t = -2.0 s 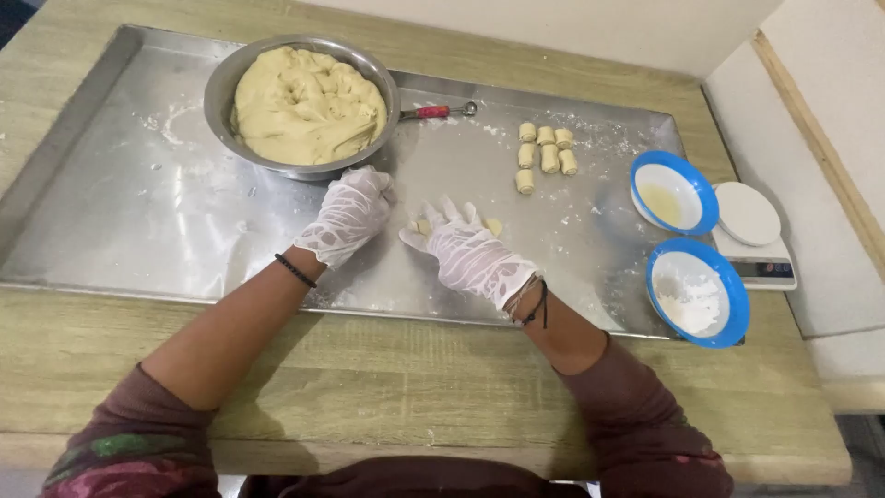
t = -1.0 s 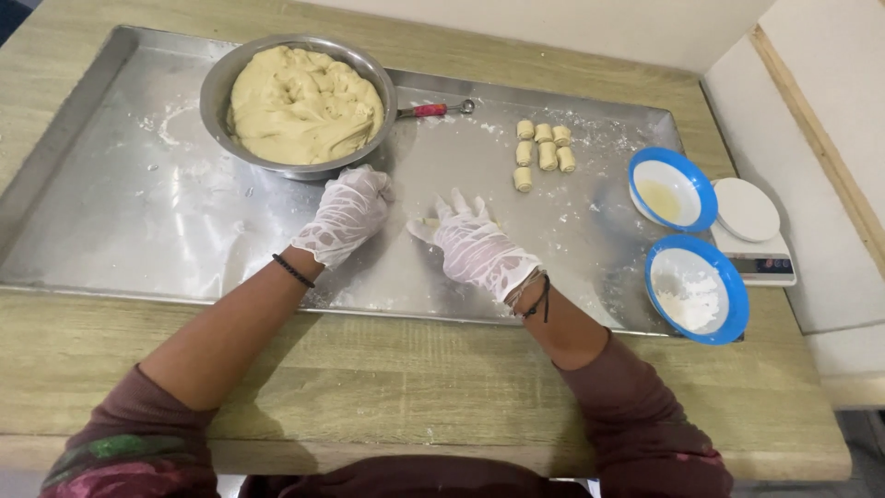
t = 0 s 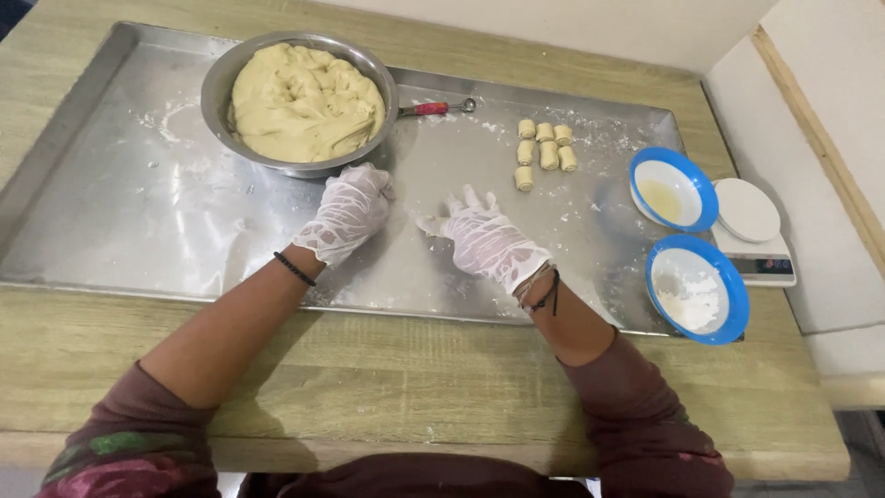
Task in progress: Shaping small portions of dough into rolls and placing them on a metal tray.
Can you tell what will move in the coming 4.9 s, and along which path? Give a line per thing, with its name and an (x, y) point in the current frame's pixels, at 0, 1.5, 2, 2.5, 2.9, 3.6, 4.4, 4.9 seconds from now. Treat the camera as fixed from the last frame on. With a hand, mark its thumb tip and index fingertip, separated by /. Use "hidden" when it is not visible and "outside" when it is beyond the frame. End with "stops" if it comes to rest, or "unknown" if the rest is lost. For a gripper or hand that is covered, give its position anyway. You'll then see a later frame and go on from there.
small dough roll: hidden (465, 227) (477, 228) (482, 226) (484, 224) (486, 225) (491, 226) (494, 227)
left hand: (382, 196)/(390, 201) (398, 208)/(419, 199) (426, 231)/(441, 216) (428, 251)/(458, 226) (437, 245)/(472, 223) (431, 231)/(483, 204) (453, 246)/(509, 229) (433, 232)/(493, 210)
right hand: (477, 247)/(418, 217) (496, 219)/(443, 211) (514, 221)/(460, 223) (543, 220)/(490, 203) (537, 218)/(490, 198) (536, 216)/(494, 200) (531, 223)/(498, 197) (539, 218)/(499, 197)

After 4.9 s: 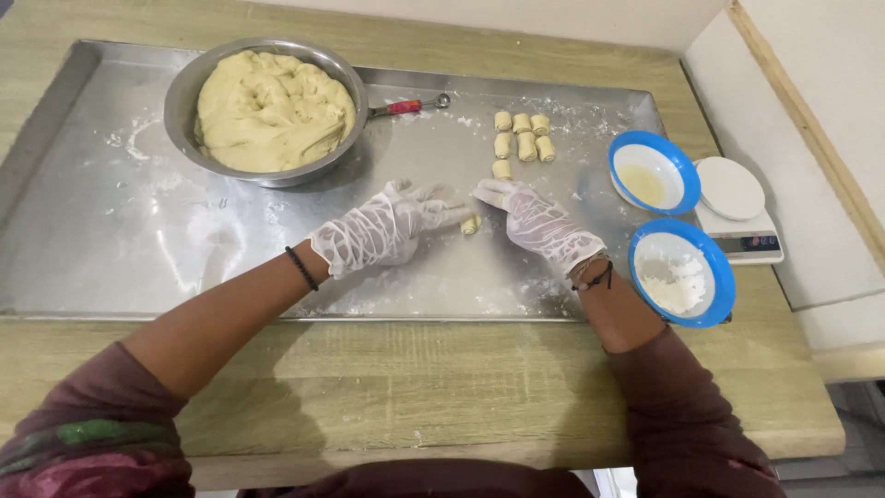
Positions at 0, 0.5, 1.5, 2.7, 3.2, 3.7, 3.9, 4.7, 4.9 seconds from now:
small dough roll: (470, 224) (474, 223) (482, 220) (484, 222) (485, 218) (497, 209) (526, 173) stops
left hand: (409, 234)/(468, 208) (443, 240)/(496, 220) (394, 229)/(414, 184) stops
right hand: (517, 212)/(475, 193) (528, 189)/(491, 177) (480, 244)/(461, 203) (478, 232)/(464, 221) (485, 238)/(467, 208) (495, 218)/(478, 200) (524, 187)/(511, 158) (535, 175)/(523, 138) (529, 168)/(520, 139)

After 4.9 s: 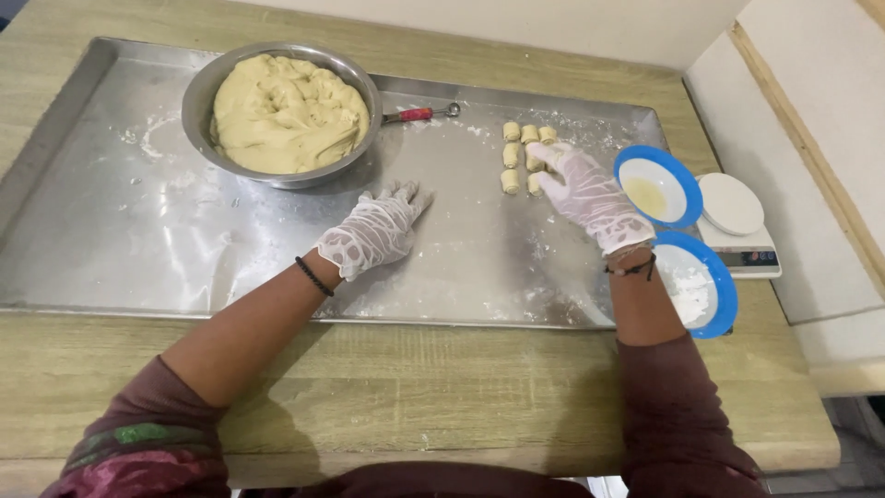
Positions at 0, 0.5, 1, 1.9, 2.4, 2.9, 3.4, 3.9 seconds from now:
left hand: (406, 233)/(428, 192) (410, 219)/(420, 204) (342, 123)/(353, 109) (334, 130)/(345, 113) (274, 61)/(276, 51) (310, 100)/(328, 86) (235, 89)/(235, 59) (323, 103)/(336, 113)
right hand: (541, 179)/(532, 151) (463, 233)/(444, 211) (461, 234)/(443, 207) (463, 231)/(445, 204) (462, 233)/(444, 205) (462, 233)/(443, 204) (463, 233)/(444, 205) (555, 161)/(558, 139)

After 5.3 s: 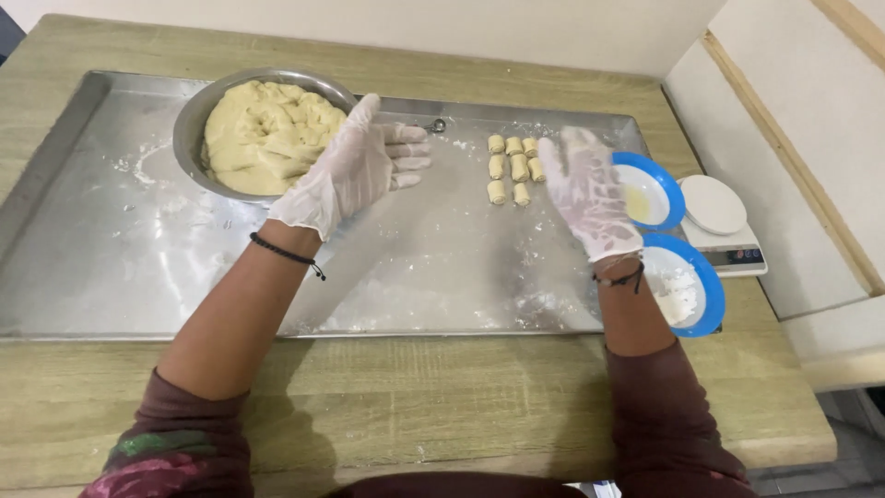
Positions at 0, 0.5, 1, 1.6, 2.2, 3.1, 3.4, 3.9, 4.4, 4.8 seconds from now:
large mass of yellow dough: (272, 137) (272, 137) (272, 137) (279, 137) (282, 140) (282, 139) (291, 140) (284, 138) (288, 140) (296, 138)
left hand: (372, 95)/(424, 135) (435, 157)/(450, 163) (437, 192)/(453, 177) (295, 132)/(300, 126) (294, 145)/(299, 140) (312, 145)/(294, 136) (280, 74)/(278, 77) (283, 164)/(302, 140) (300, 129)/(301, 135) (255, 71)/(252, 74)
right hand: (543, 149)/(565, 129) (438, 217)/(443, 163) (459, 194)/(446, 189) (434, 224)/(439, 219) (441, 220)/(437, 216) (440, 224)/(433, 218) stops

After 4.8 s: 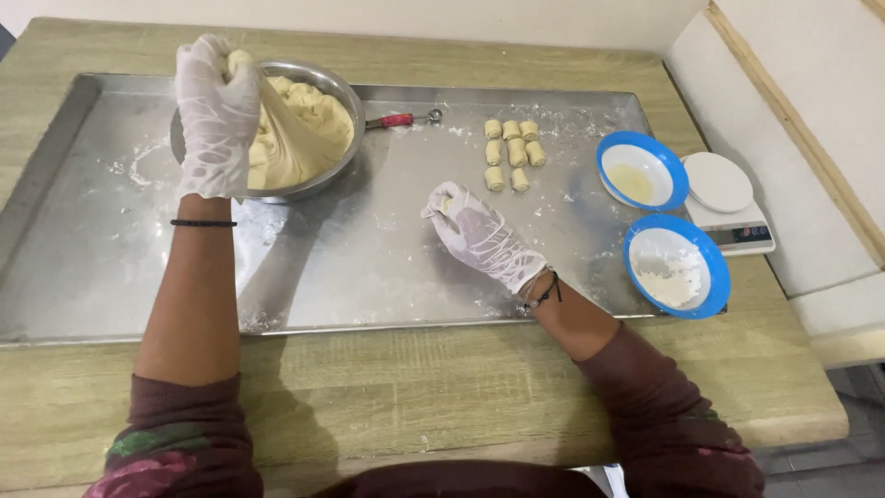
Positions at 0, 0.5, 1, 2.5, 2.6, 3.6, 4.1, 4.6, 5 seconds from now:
handful of dough: hidden hidden hidden hidden hidden hidden (184, 63) (190, 56) (394, 160)
left hand: (243, 63)/(240, 66) (321, 159)/(301, 114) (286, 101)/(277, 100) (316, 149)/(305, 127) (304, 115)/(292, 98) (297, 148)/(265, 135) outside/(153, 10) (109, 4)/(158, 6) (407, 124)/(418, 122)

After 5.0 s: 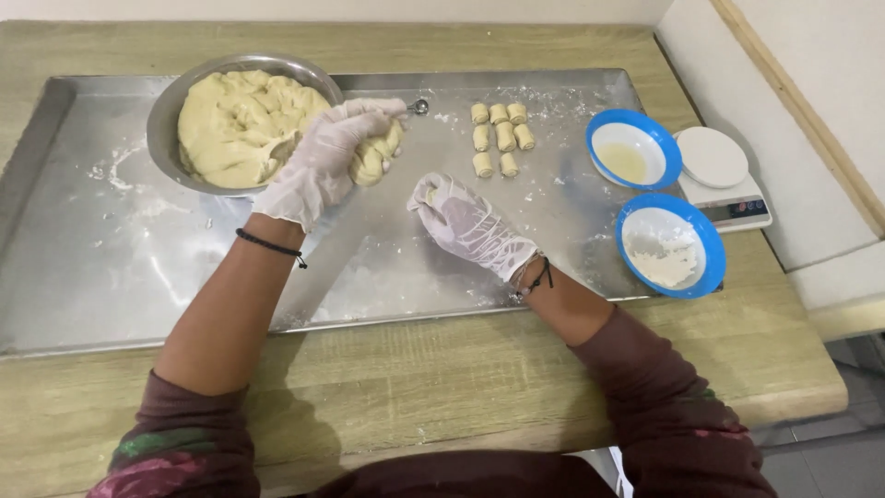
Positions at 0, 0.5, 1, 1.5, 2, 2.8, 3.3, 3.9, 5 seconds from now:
handful of dough: (373, 149) (346, 148) (421, 160) (460, 195) (461, 199) (450, 220) stops
left hand: (384, 110)/(396, 108) (355, 96)/(352, 112) (426, 163)/(420, 130) (419, 136)/(437, 135) (298, 157)/(289, 129) (287, 142)/(221, 77) (261, 125)/(255, 115) (252, 121)/(243, 99) (286, 135)/(260, 102)
right hand: (421, 208)/(417, 205) (419, 207)/(413, 205) (473, 134)/(413, 150) (453, 156)/(443, 164) (455, 149)/(465, 180) (417, 196)/(426, 215) stops

